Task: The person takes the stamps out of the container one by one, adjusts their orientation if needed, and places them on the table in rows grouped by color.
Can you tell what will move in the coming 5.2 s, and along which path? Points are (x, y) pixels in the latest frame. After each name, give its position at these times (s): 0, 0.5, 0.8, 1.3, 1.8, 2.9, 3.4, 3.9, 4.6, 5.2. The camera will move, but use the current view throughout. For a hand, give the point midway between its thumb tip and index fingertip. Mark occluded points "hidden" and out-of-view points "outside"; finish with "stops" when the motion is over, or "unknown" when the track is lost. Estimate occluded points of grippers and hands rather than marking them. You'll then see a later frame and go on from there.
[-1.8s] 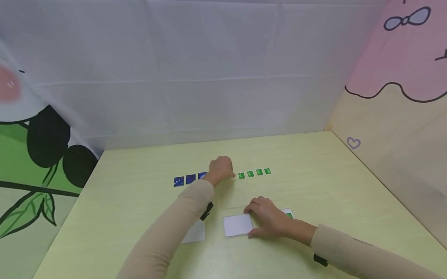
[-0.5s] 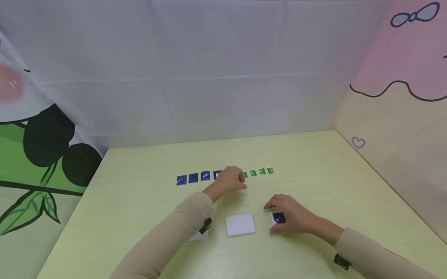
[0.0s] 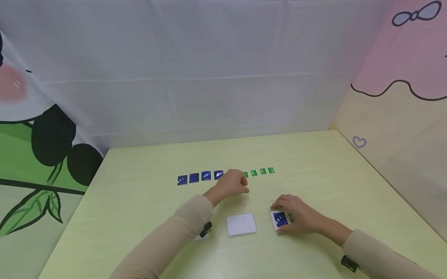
left hand: (241, 189) (244, 192) (247, 194) (250, 198) (254, 201) (263, 209) (267, 212) (268, 214) (270, 215) (272, 216)
right hand: (266, 220) (272, 220) (274, 220) (279, 219) (283, 218) stops

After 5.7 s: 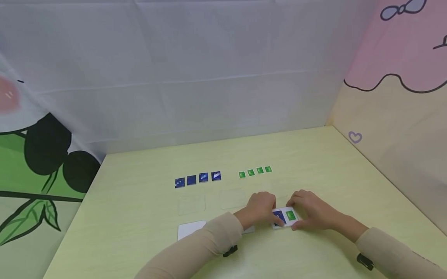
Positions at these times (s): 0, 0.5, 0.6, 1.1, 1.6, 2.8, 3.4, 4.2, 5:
blue stamp: (279, 218) (278, 216) (278, 215) (276, 215) (274, 214) (270, 214) (270, 214) (265, 214) (259, 212)
left hand: (271, 217) (271, 216) (271, 216) (268, 215) (265, 213) (262, 211) (261, 210) (257, 209) (250, 207)

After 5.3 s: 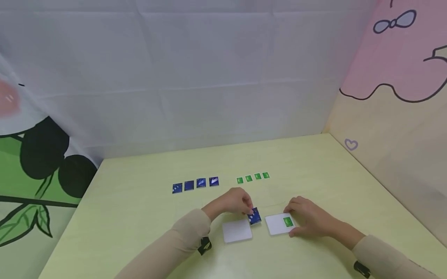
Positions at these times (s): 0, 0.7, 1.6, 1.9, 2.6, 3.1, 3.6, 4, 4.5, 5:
blue stamp: (254, 216) (247, 212) (235, 208) (231, 206) (222, 204) (214, 200) (207, 198) (202, 197) (195, 195) (191, 193)
left hand: (245, 212) (239, 208) (226, 204) (222, 202) (213, 199) (205, 196) (198, 194) (193, 193) (187, 191) (182, 189)

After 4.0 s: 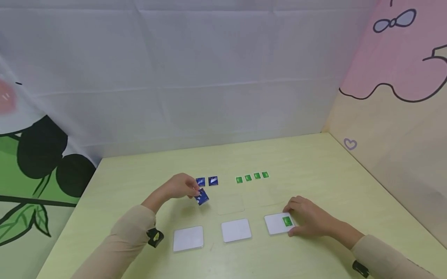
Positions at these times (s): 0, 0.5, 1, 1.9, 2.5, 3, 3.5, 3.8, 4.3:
blue stamp: (201, 197) (194, 195) (190, 192) (179, 190) (173, 191) (169, 192) (166, 191) stops
left hand: (192, 193) (186, 191) (180, 189) (171, 187) (165, 188) (162, 188) (159, 187) stops

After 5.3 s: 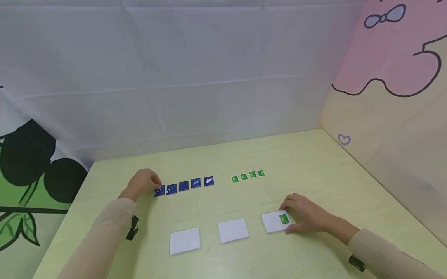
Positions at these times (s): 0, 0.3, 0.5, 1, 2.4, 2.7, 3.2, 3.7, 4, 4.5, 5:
left hand: (154, 186) (154, 186) (154, 186) (156, 188) (180, 195) (186, 197) (192, 200) (198, 202) (203, 204) (212, 206) (217, 208)

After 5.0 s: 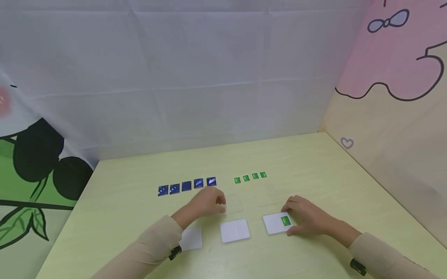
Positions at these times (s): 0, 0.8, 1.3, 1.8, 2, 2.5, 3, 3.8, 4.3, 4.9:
left hand: (219, 207) (230, 210) (237, 210) (244, 210) (246, 211) (253, 214) (255, 216) (262, 217) (265, 217) (271, 217)

